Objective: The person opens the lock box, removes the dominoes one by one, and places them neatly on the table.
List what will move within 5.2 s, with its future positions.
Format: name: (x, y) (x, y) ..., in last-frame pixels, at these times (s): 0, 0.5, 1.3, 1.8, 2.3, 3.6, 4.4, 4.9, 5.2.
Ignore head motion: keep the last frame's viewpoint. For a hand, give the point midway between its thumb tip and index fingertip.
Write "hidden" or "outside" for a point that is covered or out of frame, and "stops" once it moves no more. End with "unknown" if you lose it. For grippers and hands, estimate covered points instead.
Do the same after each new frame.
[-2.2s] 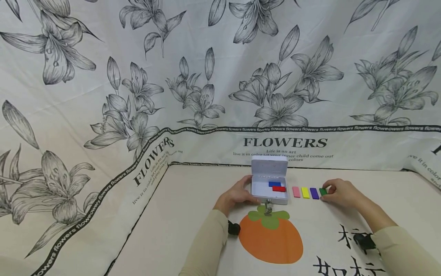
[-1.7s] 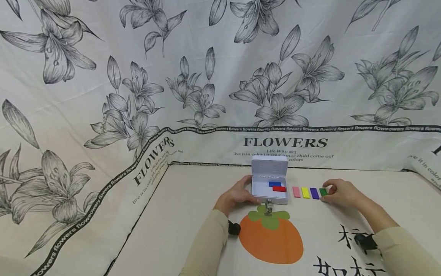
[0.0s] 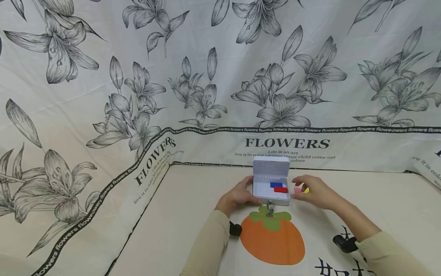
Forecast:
red domino: (280, 189) (280, 189) (280, 190) (276, 192) (276, 192) (270, 191) (267, 191) (264, 190) (261, 188)
right hand: (296, 190) (285, 190) (284, 192) (283, 192) (282, 193) (276, 193) (272, 193) (268, 192) (267, 190)

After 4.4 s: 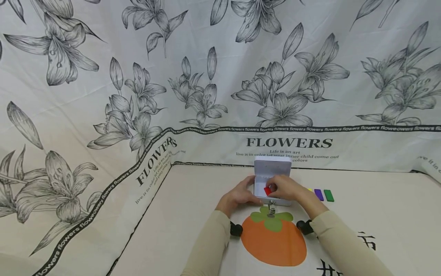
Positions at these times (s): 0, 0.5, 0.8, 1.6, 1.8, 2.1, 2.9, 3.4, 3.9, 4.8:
red domino: (268, 191) (266, 190) (263, 188) (267, 184) (271, 185) (276, 185) (290, 186) (303, 187) (318, 188) (338, 191)
right hand: (273, 193) (270, 192) (268, 190) (272, 186) (276, 186) (280, 186) (294, 188) (306, 190) (322, 191) (342, 192)

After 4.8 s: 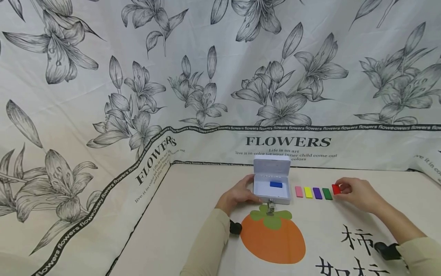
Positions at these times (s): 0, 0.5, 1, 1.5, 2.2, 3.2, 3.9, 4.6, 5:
right hand: (341, 191) (341, 192) (342, 193) (341, 193) (344, 192) (301, 186) (284, 187) stops

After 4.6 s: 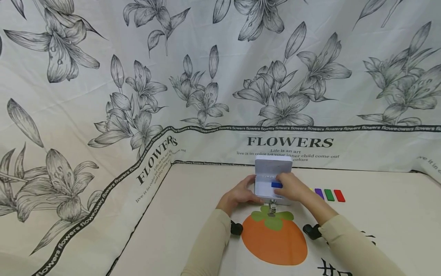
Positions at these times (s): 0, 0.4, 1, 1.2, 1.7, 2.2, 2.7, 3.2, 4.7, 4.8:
blue domino: (276, 185) (276, 185) (271, 188) (270, 189) (270, 189) (269, 189) (268, 187) (271, 186) (326, 186) (332, 186)
right hand: (281, 188) (282, 189) (277, 189) (276, 189) (274, 190) (273, 190) (273, 187) (276, 187) (330, 188) (335, 188)

